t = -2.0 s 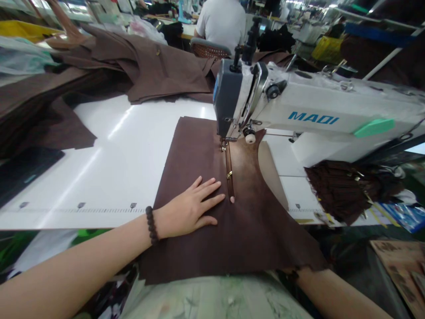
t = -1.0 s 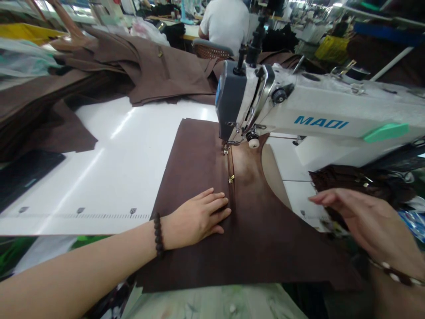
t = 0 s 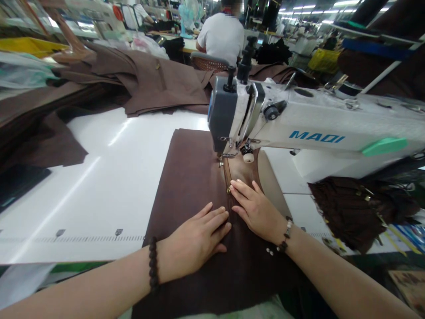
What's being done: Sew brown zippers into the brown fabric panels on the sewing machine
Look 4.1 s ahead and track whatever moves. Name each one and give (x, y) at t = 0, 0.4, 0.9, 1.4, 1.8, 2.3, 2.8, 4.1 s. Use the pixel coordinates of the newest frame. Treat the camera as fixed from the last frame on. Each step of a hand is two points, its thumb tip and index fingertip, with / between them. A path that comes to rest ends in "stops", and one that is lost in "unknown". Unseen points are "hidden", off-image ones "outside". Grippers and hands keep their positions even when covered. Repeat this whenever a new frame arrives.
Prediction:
brown fabric panel with zipper: (224, 214) (221, 200) (220, 184) (220, 177) (221, 175) (221, 174) (218, 169) (212, 160)
left hand: (226, 246)/(230, 227) (223, 226)/(227, 209) (220, 204)/(224, 194) (220, 195)/(225, 187) (224, 202)/(229, 186) (225, 203)/(229, 186) (223, 196)/(227, 181) (223, 182)/(225, 170)
right hand: (235, 205)/(229, 188) (232, 191)/(227, 175) (229, 176)/(226, 163) (228, 170)/(225, 163) (228, 173)/(225, 164) (228, 172)/(224, 163) (227, 168)/(227, 169) unknown

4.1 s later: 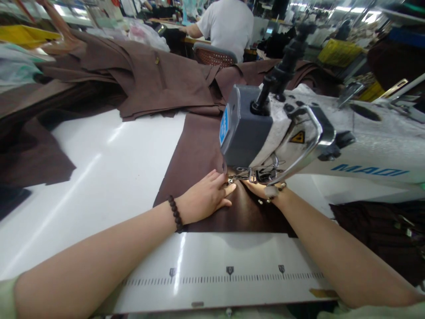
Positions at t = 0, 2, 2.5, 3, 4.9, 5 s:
brown fabric panel with zipper: (220, 175) (278, 207) (278, 209) (279, 195) (278, 191) (279, 190)
left hand: (233, 204)/(235, 188) (212, 198)/(223, 193) (229, 201)/(229, 200) (226, 186)/(237, 186) (229, 191)/(239, 196) (231, 191)/(239, 196)

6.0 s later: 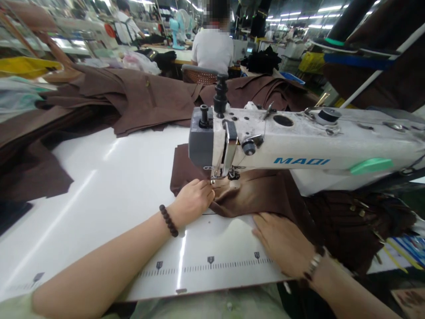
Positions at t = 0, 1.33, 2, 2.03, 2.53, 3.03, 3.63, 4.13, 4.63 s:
brown fabric panel with zipper: (247, 191) (236, 201) (234, 198) (234, 197) (233, 198) (234, 195) stops
left hand: (216, 194)/(210, 198) (214, 208)/(210, 192) (216, 208)/(212, 188) (216, 208)/(212, 188) (215, 208)/(212, 190) (214, 205)/(214, 187) (214, 205)/(216, 187) stops

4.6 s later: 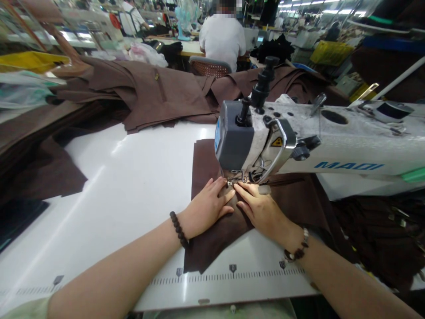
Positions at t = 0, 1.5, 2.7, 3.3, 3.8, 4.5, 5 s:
brown fabric panel with zipper: (251, 197) (252, 193) (244, 240) (241, 239) (241, 250) (251, 275) (267, 251)
left hand: (233, 210)/(234, 191) (232, 205)/(234, 188) (233, 217)/(234, 199) (232, 218)/(238, 203) (224, 251)/(230, 238) outside (239, 318)/(243, 307)
right hand: (241, 200)/(233, 186) (240, 197)/(233, 184) (242, 215)/(236, 197) (241, 214)/(236, 196) (250, 214)/(238, 220) outside/(251, 299) outside/(283, 281)

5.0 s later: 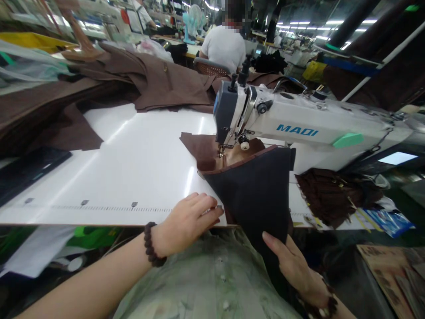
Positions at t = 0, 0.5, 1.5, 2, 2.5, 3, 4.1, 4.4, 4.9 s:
brown fabric panel with zipper: (242, 186) (245, 185) (238, 195) (229, 205) (229, 206) (228, 200) (225, 186) stops
left hand: (219, 212)/(222, 210) (233, 216)/(224, 226) (186, 176)/(191, 187) (215, 227)/(224, 197) (223, 227)/(226, 199) (226, 225)/(225, 198) (219, 196)/(223, 178) (217, 207)/(222, 187) (219, 204)/(224, 187)
right hand: (263, 230)/(254, 218) (269, 242)/(264, 234) (244, 264)/(222, 235) (238, 269)/(219, 246) (232, 184)/(225, 171) (230, 184)/(225, 172) (227, 164)/(224, 153) (229, 190)/(224, 174) (229, 186)/(225, 170)

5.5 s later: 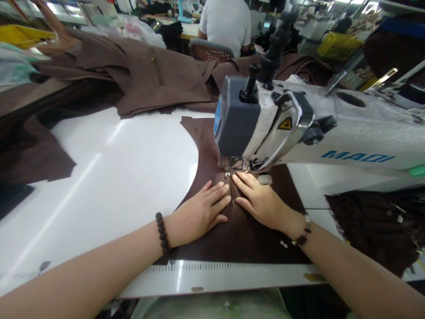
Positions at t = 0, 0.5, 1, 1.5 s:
brown fabric panel with zipper: (234, 193) (233, 183) (233, 184) (233, 176)
left hand: (227, 218)/(232, 200) (228, 207)/(232, 191) (230, 214)/(233, 193) (229, 203)/(233, 185)
right hand: (238, 197)/(233, 177) (237, 188)/(232, 177) (237, 189)/(233, 175) (237, 182)/(233, 180)

